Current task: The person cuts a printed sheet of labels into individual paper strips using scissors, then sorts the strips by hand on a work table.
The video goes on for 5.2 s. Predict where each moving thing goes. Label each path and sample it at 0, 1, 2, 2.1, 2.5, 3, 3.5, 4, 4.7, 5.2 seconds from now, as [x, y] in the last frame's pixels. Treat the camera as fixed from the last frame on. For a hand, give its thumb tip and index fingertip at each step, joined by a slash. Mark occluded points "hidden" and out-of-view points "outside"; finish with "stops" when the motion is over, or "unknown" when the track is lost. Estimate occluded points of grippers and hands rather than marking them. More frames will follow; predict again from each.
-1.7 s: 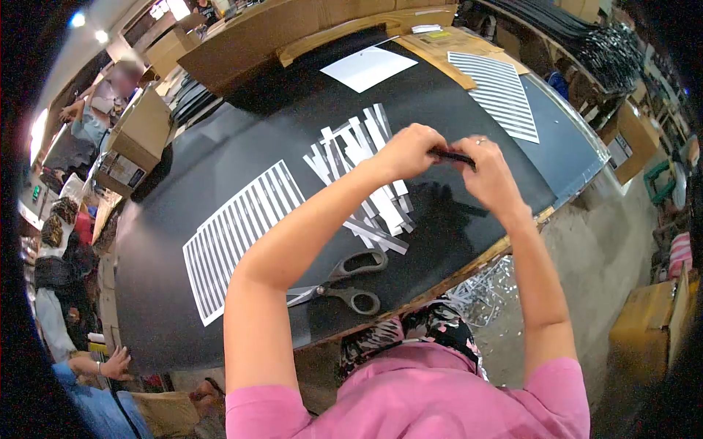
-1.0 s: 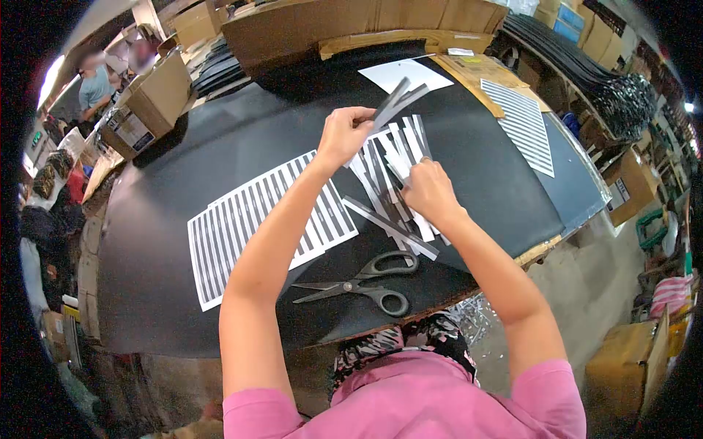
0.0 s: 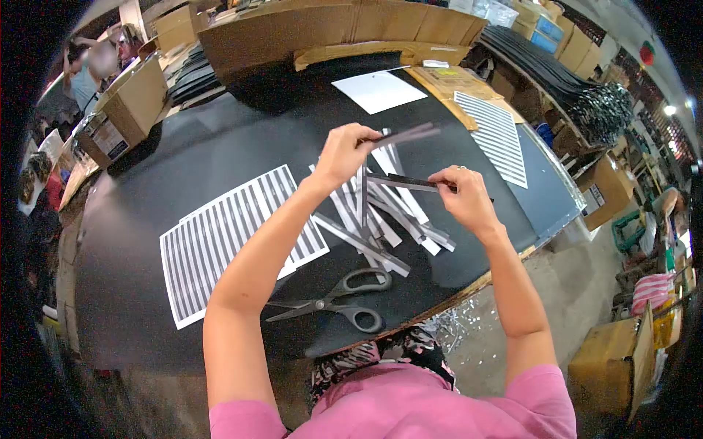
bundle of dark paper label strips: [379, 140] [470, 196] [461, 203] [455, 200] [445, 150] [332, 105] [189, 142] [197, 179] [263, 197] [275, 200]
gray paper label strip: [361, 244] [361, 244] [361, 244] [361, 244] [374, 254] [379, 226] [385, 225] stops
gray paper label strip: hidden hidden hidden hidden hidden hidden hidden hidden [403, 139] [391, 189]
left hand: [371, 145]/[377, 133] [467, 200]/[476, 189] [466, 200]/[473, 195] [464, 195]/[471, 190] [455, 149]/[458, 140] [340, 107]/[348, 88] [193, 149]/[196, 126] [199, 185]/[200, 172] [262, 201]/[267, 188] [273, 205]/[279, 192]
right hand: [443, 185]/[434, 179] [496, 197]/[495, 190] [521, 188]/[507, 179] [506, 191]/[504, 184] [408, 270]/[413, 255] [423, 249]/[427, 243] [343, 323]/[331, 294] [355, 193]/[352, 175] [415, 140]/[416, 140] [403, 197]/[405, 189]

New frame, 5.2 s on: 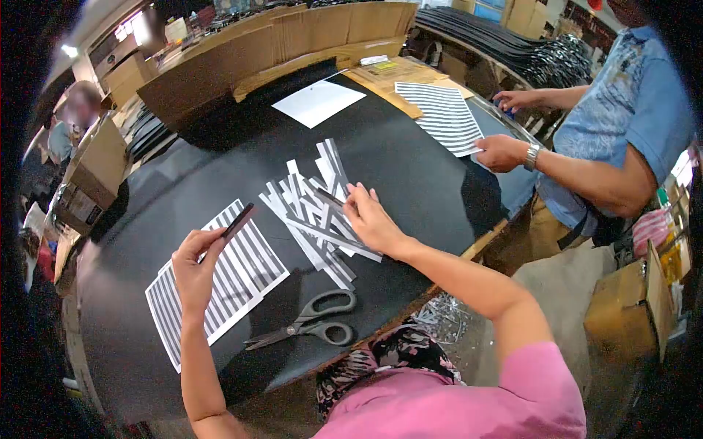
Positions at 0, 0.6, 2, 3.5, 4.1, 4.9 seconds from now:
bundle of dark paper label strips: [222, 238] [392, 189] [418, 201] [420, 202] [413, 203] [387, 181]
gray paper label strip: [336, 200] [434, 211] hidden hidden hidden hidden
left hand: [222, 242]/[223, 230] [396, 190]/[403, 181] [424, 204]/[429, 193] [424, 204]/[433, 194] [430, 203]/[435, 194] [404, 174]/[400, 170]
right hand: [348, 205]/[350, 196] [448, 212]/[450, 206] [451, 204]/[453, 199] [457, 209]/[458, 183] [452, 202]/[452, 196] [334, 337]/[314, 305]

